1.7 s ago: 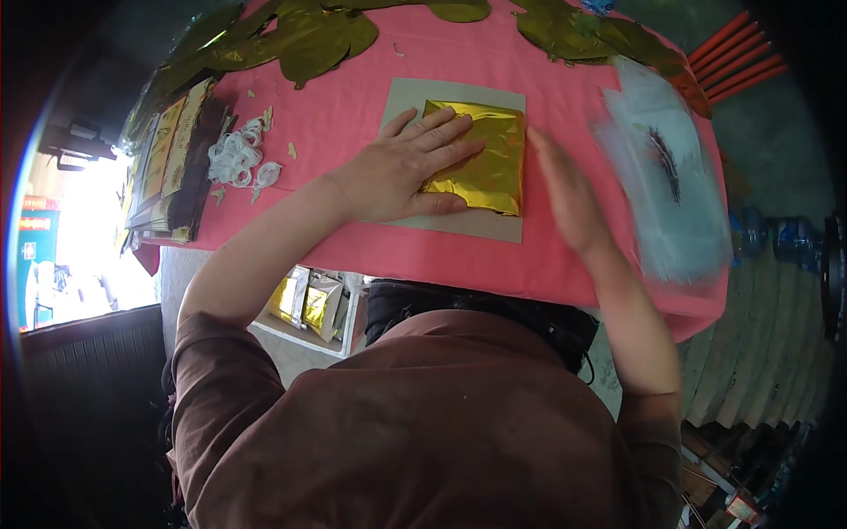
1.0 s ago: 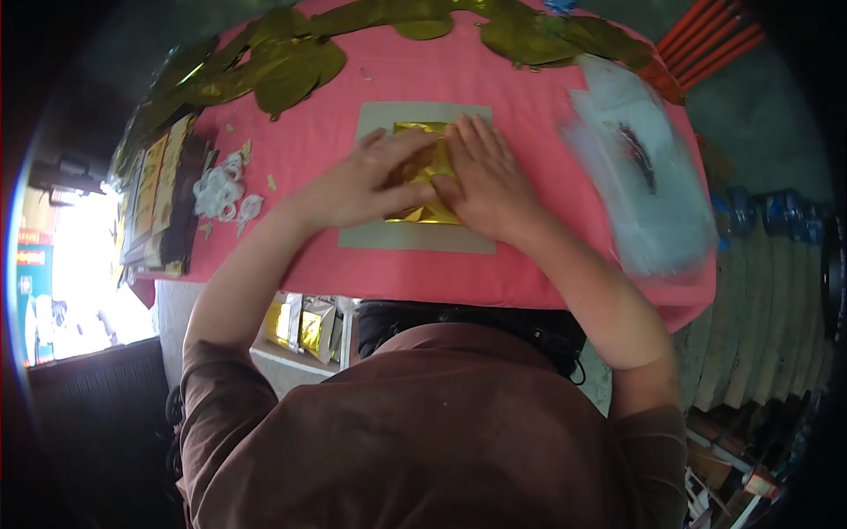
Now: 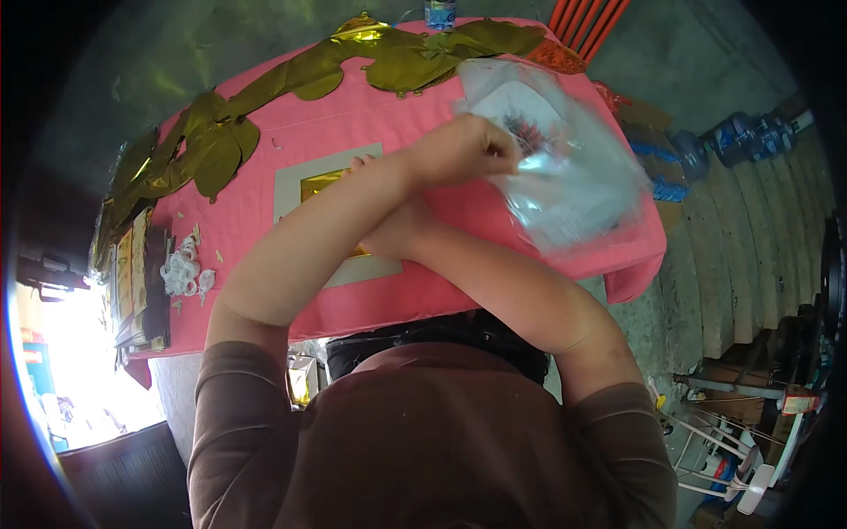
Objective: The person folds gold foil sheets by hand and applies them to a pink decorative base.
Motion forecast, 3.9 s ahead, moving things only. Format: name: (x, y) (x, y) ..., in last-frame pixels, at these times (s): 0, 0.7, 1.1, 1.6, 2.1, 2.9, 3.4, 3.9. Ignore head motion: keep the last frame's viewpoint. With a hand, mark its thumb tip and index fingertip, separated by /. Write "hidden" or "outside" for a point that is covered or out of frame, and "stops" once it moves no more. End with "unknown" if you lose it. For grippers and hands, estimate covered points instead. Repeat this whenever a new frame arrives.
folded gold foil sheet: (324, 189) (333, 231) (329, 218) (331, 219) (333, 220) (321, 224) stops
gray cardboard backing card: (335, 212) (328, 227) (324, 223) (325, 224) (327, 225) (316, 229) stops
clear plastic bag with warning text: (556, 165) (524, 120) (208, 149) (177, 264) (209, 263) (224, 256) stops
left hand: (508, 170)/(505, 164) (460, 54)/(465, 58) (170, 220)/(176, 209) (172, 262)/(173, 232) (261, 251)/(260, 241) (250, 219)/(243, 216) stops

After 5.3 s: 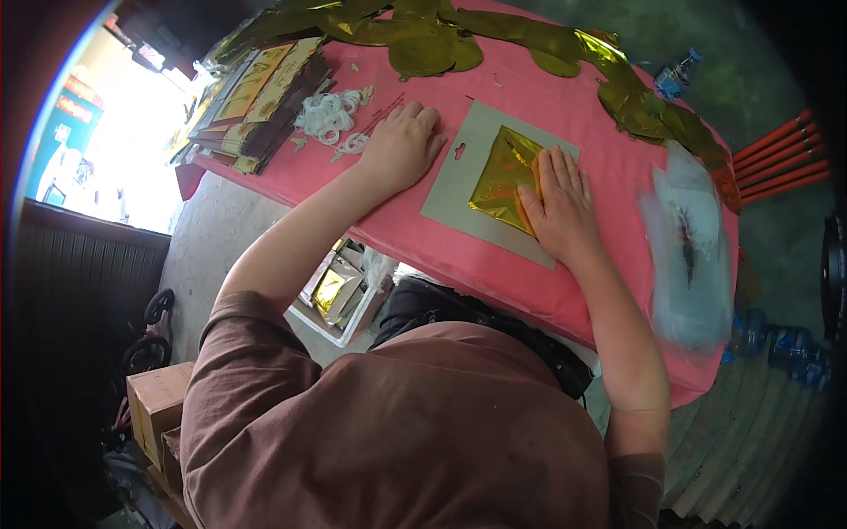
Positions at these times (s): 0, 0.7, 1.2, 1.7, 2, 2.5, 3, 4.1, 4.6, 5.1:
folded gold foil sheet: (507, 180) (507, 179) (507, 180) (506, 180) (506, 179) (509, 181) (509, 182) (526, 187) (529, 189) (491, 165)
gray cardboard backing card: (499, 180) (499, 177) (499, 179) (499, 180) (500, 181) (501, 181) (503, 181) (511, 184) (511, 185) (471, 165)
clear plastic bag with warning text: (406, 143) (406, 138) (405, 138) (416, 146) (424, 152) (444, 158) (446, 159) (454, 162) (464, 168) (465, 166)
left hand: (440, 137)/(430, 125) (444, 130)/(431, 128) (440, 133)/(431, 129) (456, 139)/(445, 135) (463, 152)/(450, 144) (490, 153)/(482, 149) (489, 152)/(481, 143) (496, 157)/(491, 147) (508, 172)/(507, 151) (502, 183)/(511, 153)

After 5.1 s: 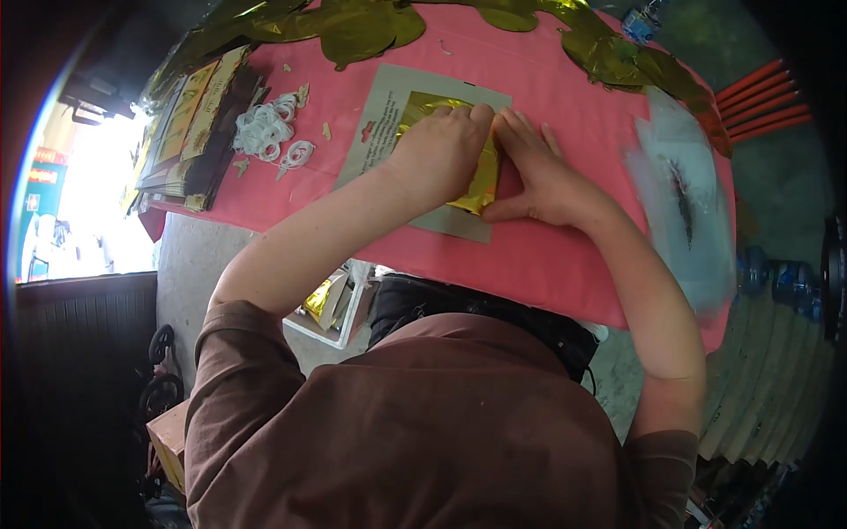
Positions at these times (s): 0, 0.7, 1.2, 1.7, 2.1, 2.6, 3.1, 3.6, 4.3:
folded gold foil sheet: (450, 145) (497, 192) (507, 188) (496, 185) (481, 173) (501, 175) (490, 157) (492, 159) (483, 157)
gray cardboard backing card: (427, 149) (489, 184) (502, 179) (492, 176) (476, 164) (498, 165) (491, 151) (492, 154) (482, 153)
clear plastic bag with warning text: (421, 152) (489, 184) (501, 182) (492, 179) (476, 168) (500, 169) (496, 160) (496, 164) (485, 160)
left hand: (467, 163)/(471, 128) (536, 223)/(554, 195) (497, 271)/(515, 254) (491, 290)/(512, 272) (490, 292)/(508, 271) (511, 287)/(526, 266) (542, 218)/(542, 202) (544, 208)/(538, 199) (543, 198)/(537, 192)
right hand: (485, 217)/(501, 116) (577, 203)/(576, 163) (568, 244)/(578, 205) (554, 239)/(554, 226) (551, 218)/(548, 210) (616, 243)/(618, 238) (685, 164)/(696, 170) (686, 203)/(691, 205) (572, 216)/(581, 215)

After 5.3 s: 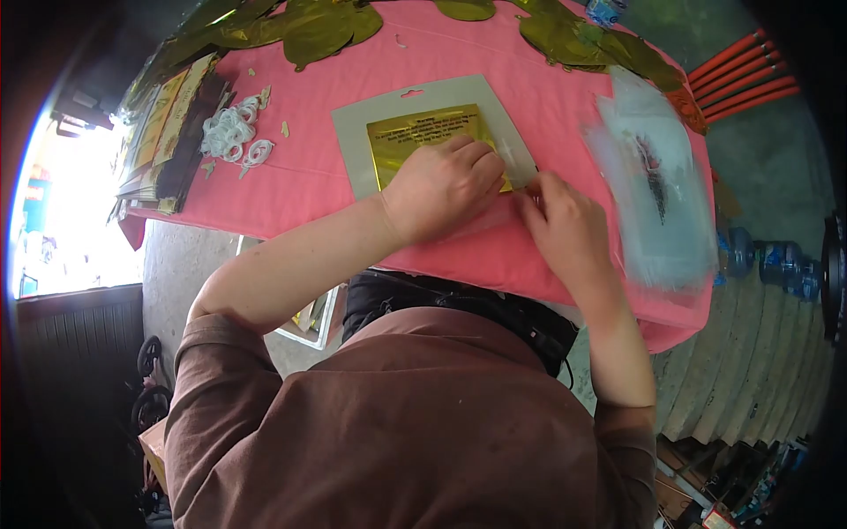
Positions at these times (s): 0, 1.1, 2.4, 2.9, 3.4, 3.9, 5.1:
folded gold foil sheet: (431, 145) (437, 159) (439, 162) (436, 163) (439, 159) (446, 162) (424, 179)
gray cardboard backing card: (430, 139) (429, 151) (431, 154) (428, 156) (430, 152) (436, 152) (422, 168)
clear plastic bag with warning text: (434, 145) (429, 154) (431, 156) (429, 158) (430, 155) (436, 155) (422, 168)
left hand: (493, 184)/(488, 175) (394, 173)/(410, 142) (410, 199)/(427, 164) unknown
right hand: (526, 197)/(538, 194) (450, 242)/(447, 208) (450, 255)/(449, 224) (422, 248)/(427, 236) (419, 246)/(421, 237) (766, 265)/(765, 258) (515, 207)/(520, 207)

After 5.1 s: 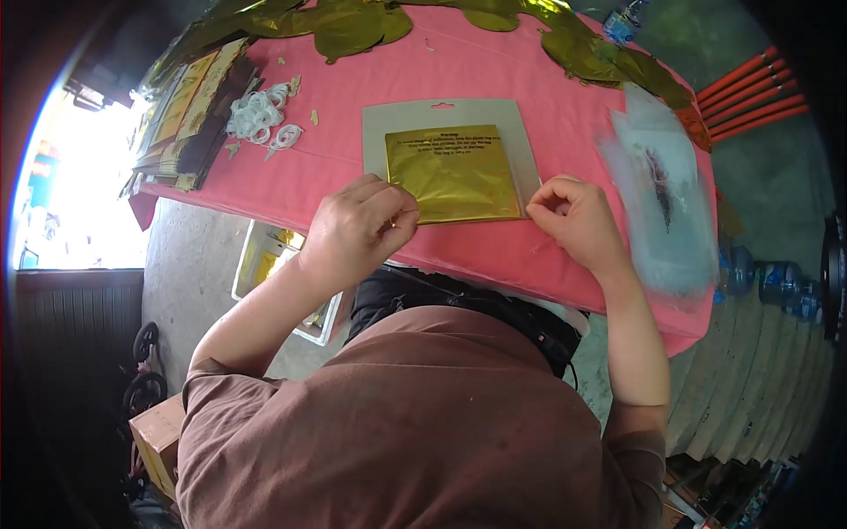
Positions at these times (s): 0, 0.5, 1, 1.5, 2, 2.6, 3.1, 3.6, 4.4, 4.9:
folded gold foil sheet: (451, 173) (449, 172) (438, 180) (432, 177) (446, 146) (430, 141) (463, 208) (458, 208) (324, 219) (288, 235)
gray cardboard backing card: (450, 163) (447, 162) (437, 169) (430, 156) (455, 118) (445, 112) (483, 187) (485, 191) (353, 208) (309, 223)
clear plastic bag with warning text: (450, 163) (447, 162) (437, 169) (430, 156) (455, 118) (445, 112) (483, 187) (485, 191) (353, 208) (309, 223)
left hand: (409, 216)/(406, 212) (395, 208)/(391, 197) (369, 220)/(355, 205) (359, 240)/(342, 220) (312, 190)/(319, 164) (391, 195)/(408, 179) (410, 228)/(422, 221) (397, 217)/(408, 211) (268, 200)/(296, 190) (227, 234)/(247, 199)
right hand: (534, 207)/(538, 207) (529, 205)/(535, 205) (535, 200)/(546, 200) (537, 193)/(539, 185) (534, 206)/(531, 200) (520, 217)/(520, 215) (586, 153)/(573, 137) (580, 157)/(575, 171) (429, 190)/(442, 214) (354, 199)/(356, 217)

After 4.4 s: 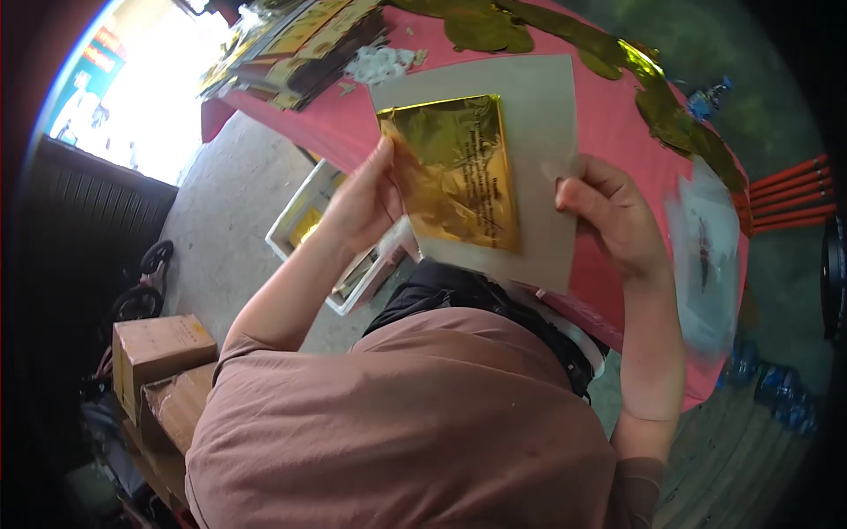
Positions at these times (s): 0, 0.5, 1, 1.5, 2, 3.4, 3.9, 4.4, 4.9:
folded gold foil sheet: (453, 172) (400, 177) (302, 241) (308, 233) (309, 228) hidden hidden hidden hidden
gray cardboard backing card: (483, 172) (426, 173) (315, 234) (334, 226) (324, 222) hidden hidden hidden hidden
clear plastic bag with warning text: (483, 172) (426, 173) (315, 234) (334, 226) (324, 222) hidden hidden hidden hidden
gold foil letter A balloon: (479, 24) (479, 24) (479, 24) (479, 24) (479, 24) (487, 12) (511, 89) (576, 118) (566, 122)
left hand: (388, 140)/(416, 142) (333, 155)/(359, 133) (281, 239)/(291, 237) (321, 194)/(326, 200) (382, 233)/(381, 230) (484, 11)/(469, 10) (583, 202)/(589, 189) (473, 100)/(476, 86) (399, 99)/(395, 92)
right hand: (569, 176)/(568, 201) (497, 162)/(488, 178) (579, 163)/(563, 165) (572, 180)/(560, 181) (570, 166)/(561, 163) (507, 76)/(513, 60) (579, 110)/(582, 93) (629, 158)/(638, 116) (570, 175)/(573, 138)

